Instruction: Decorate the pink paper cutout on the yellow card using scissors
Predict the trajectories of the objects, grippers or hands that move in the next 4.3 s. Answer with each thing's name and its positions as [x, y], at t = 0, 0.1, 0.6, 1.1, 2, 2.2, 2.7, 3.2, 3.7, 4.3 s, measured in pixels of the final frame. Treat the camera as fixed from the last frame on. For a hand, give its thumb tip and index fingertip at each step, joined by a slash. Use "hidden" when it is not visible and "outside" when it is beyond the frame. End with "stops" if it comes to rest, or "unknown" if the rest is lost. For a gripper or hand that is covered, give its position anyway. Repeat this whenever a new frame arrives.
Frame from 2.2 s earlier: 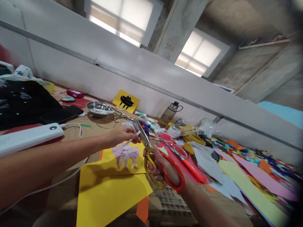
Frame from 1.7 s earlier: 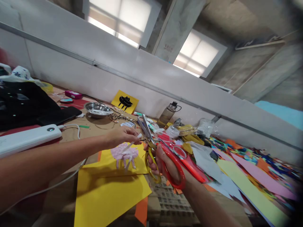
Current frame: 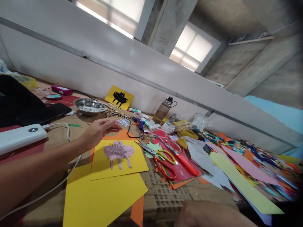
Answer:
thin white strip: [116, 126] [117, 126] [126, 152] [128, 135] [119, 134] [119, 134] [104, 120] [106, 122] [108, 125] [110, 124]
yellow card with pink cutout: [119, 158] [119, 158] [119, 158] [119, 158] [119, 158] [119, 158] [117, 157] [113, 152] [115, 154] [115, 154]
large yellow paper sheet: [101, 195] [101, 195] [101, 195] [101, 195] [101, 195] [101, 195] [102, 196] [93, 180] stops
left hand: [115, 121]/[118, 125] [115, 121]/[118, 126] [122, 154]/[127, 157] [122, 144]/[126, 143] [120, 132]/[120, 136] [119, 131]/[120, 135] [107, 119]/[107, 121] [108, 121]/[107, 123] [111, 125]/[110, 127] [113, 124]/[112, 127]
right hand: outside outside [130, 132]/[122, 144] [126, 134]/[123, 134] [123, 137]/[124, 139] [123, 138]/[124, 139] [104, 185]/[99, 164] [95, 165]/[96, 153] [135, 135]/[131, 135] [131, 138]/[128, 138]

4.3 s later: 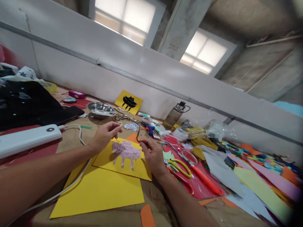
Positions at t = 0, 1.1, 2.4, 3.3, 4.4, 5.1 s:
thin white strip: [120, 127] [133, 131] [133, 140] [132, 139] [132, 141] [131, 142]
left hand: [123, 127]/[122, 130] [131, 132]/[129, 133] [134, 140]/[132, 142] [132, 140]/[133, 141] stops
right hand: [142, 144]/[139, 143] [140, 131]/[139, 130] [133, 140]/[134, 141] [132, 140]/[132, 142] stops

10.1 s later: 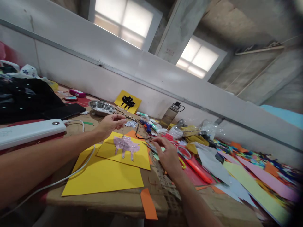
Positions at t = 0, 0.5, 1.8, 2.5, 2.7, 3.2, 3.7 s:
scissors with red and yellow handles: [164, 156] [169, 161] [142, 137] [142, 138] [142, 139] [145, 136] [145, 137]
thin white strip: [124, 125] [124, 124] [130, 127] [129, 128] [129, 129] [129, 124] [129, 125]
left hand: [127, 121]/[125, 120] [127, 123]/[125, 121] [131, 127]/[130, 126] [131, 128]/[130, 129] [131, 129]/[130, 130] [129, 124]/[128, 124] [130, 126]/[129, 127]
right hand: [155, 143]/[152, 142] [171, 167]/[167, 152] [141, 144]/[138, 131] [136, 144]/[137, 135] [137, 145]/[138, 136] [140, 142]/[142, 131] [141, 144]/[142, 135]

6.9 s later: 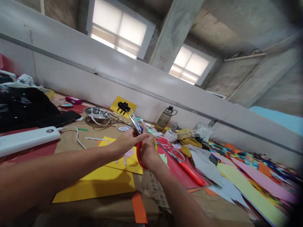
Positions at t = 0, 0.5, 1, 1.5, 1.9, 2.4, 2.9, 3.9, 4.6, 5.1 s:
scissors with red and yellow handles: [141, 136] [135, 136] [139, 150] [133, 142] [127, 141] [124, 142] stops
orange-red utility knife: [191, 173] [191, 173] [191, 173] [186, 164] [174, 144] [137, 133] [136, 136] [136, 137] [136, 138] [136, 135]
left hand: [146, 135]/[147, 134] [137, 129]/[135, 135] [143, 143]/[134, 151] [135, 135]/[131, 142] [131, 135]/[126, 144] [129, 135]/[121, 144] [128, 138]/[121, 145] [127, 138]/[120, 146] stops
right hand: [140, 143]/[142, 126] [151, 142]/[154, 133] [155, 148]/[153, 153] [184, 162]/[184, 159] [173, 148]/[170, 148] [137, 135]/[136, 136] [137, 138]/[136, 140] stops

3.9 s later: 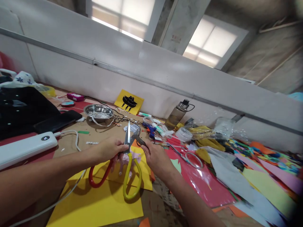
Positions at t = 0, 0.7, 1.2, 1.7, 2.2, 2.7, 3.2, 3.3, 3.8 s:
orange-red utility knife: [143, 144] [142, 145] [143, 141] [142, 145] [139, 145] [144, 132] [136, 145] [140, 138] [139, 138]
right hand: [143, 146]/[142, 147] [142, 146]/[141, 147] [142, 144]/[141, 145] [142, 147]/[140, 146] [143, 148]/[139, 143] [148, 142]/[143, 138] [143, 147]/[138, 143] stops

